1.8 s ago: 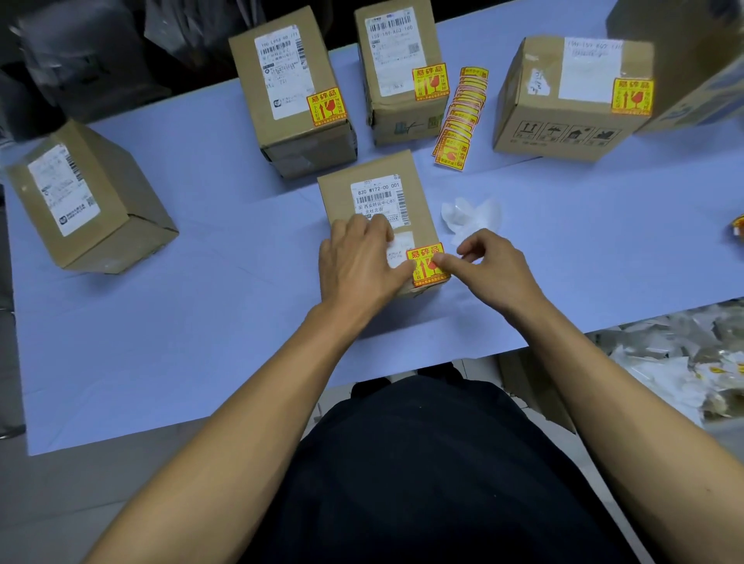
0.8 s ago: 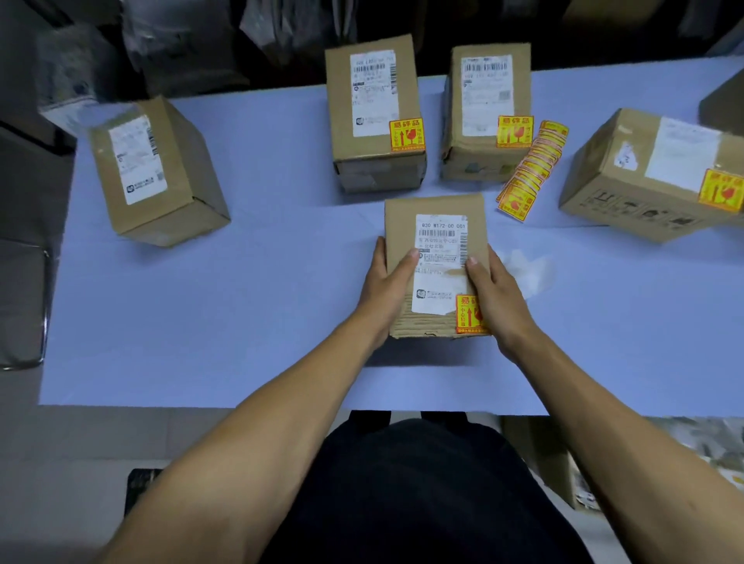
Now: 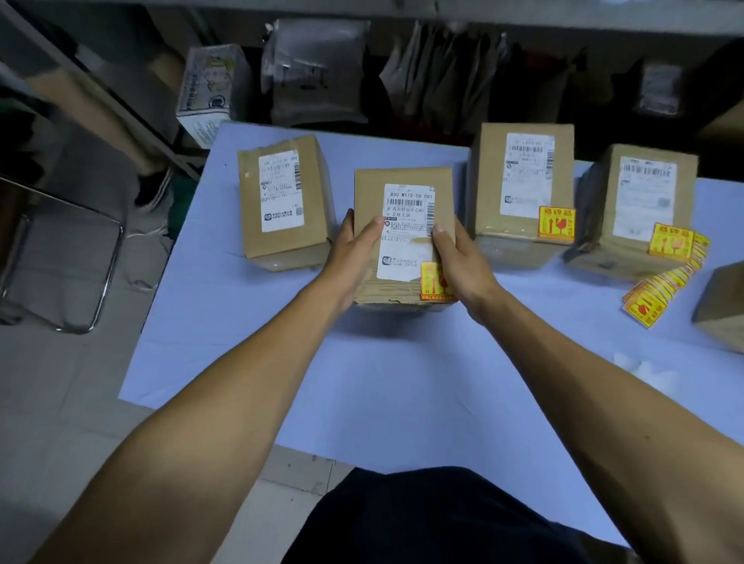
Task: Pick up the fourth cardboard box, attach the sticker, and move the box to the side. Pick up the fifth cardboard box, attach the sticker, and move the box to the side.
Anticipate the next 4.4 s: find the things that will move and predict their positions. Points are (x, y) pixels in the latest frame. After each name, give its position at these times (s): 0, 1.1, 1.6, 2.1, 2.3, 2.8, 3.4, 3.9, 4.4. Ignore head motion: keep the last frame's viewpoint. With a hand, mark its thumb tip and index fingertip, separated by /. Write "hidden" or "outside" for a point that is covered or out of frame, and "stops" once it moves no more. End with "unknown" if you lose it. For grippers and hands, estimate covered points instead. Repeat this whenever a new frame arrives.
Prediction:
cardboard box with torn white label: (403, 238) (400, 206) stops
taped cardboard box with white label: (285, 202) (285, 202) (285, 202) (287, 205) (287, 204) (284, 190) (532, 307) (584, 385) (570, 376)
left hand: (383, 219)/(373, 209) (326, 189)/(316, 158) (276, 245)/(256, 210) (251, 203)/(228, 199) (258, 209)/(260, 201) (239, 200)/(239, 182) (519, 343)/(502, 302) (610, 410)/(585, 379) (592, 386)/(566, 327)
right hand: (435, 225)/(433, 214) (381, 191)/(390, 155) (298, 249)/(309, 210) (297, 192)/(330, 180) (289, 191)/(314, 188) (290, 179)/(318, 170) (606, 330)/(586, 297) (648, 417)/(641, 386) (672, 383)/(650, 373)

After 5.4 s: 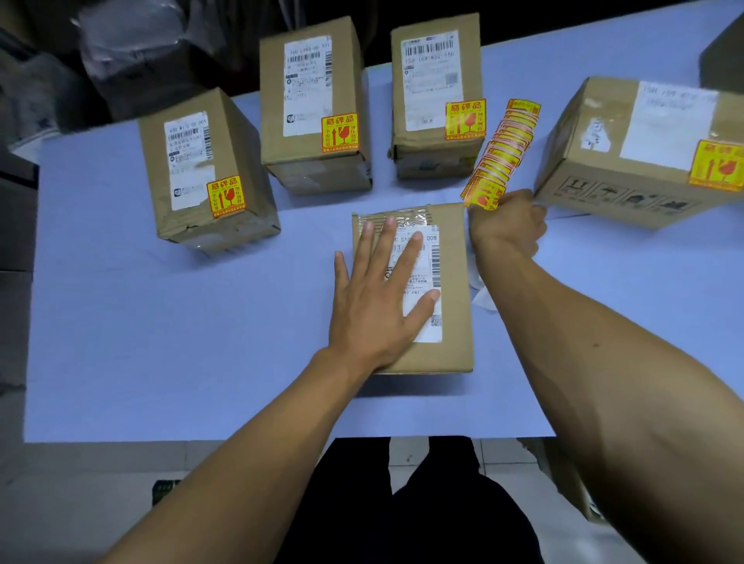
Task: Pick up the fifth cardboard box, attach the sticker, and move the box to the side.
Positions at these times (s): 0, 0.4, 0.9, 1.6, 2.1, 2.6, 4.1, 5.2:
yellow and red fragile sticker: (484, 193) (483, 191) (494, 239) (401, 265) (350, 272) (404, 273) (390, 285) (393, 282)
left hand: (430, 288)/(412, 231) (429, 288)/(412, 232) (428, 284)/(413, 237) (424, 275)/(420, 263) (384, 280)/(382, 267) (403, 295)/(354, 217) (358, 276)/(370, 284) (365, 268)/(372, 272)
right hand: (475, 202)/(506, 201) (481, 198)/(501, 200) (496, 250)/(497, 248) (435, 292)/(433, 311) (397, 326)/(390, 345) (409, 311)/(399, 344) (514, 328)/(506, 334) (474, 303)/(491, 275)

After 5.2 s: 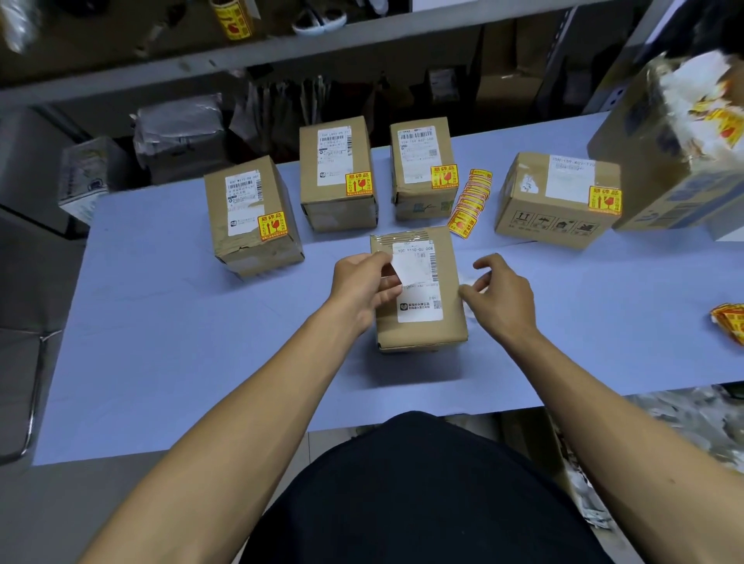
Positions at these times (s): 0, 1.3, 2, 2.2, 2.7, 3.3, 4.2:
taped cardboard box with white label: (418, 290) (418, 290) (418, 290) (418, 290) (418, 290) (420, 279) (306, 286)
yellow and red fragile sticker: (408, 267) (446, 274) (450, 323) (451, 321) (450, 322) (452, 323) (363, 320)
left hand: (389, 257)/(394, 259) (430, 278)/(435, 287) (436, 320)/(431, 331) (439, 319)/(430, 328) (432, 320)/(406, 324) (402, 302)/(386, 291) (318, 301)/(307, 293)
right hand: (464, 286)/(473, 268) (462, 270)/(459, 274) (463, 314)/(466, 324) (465, 314)/(469, 325) (457, 301)/(461, 306) (440, 307)/(448, 291) (341, 293)/(359, 282)

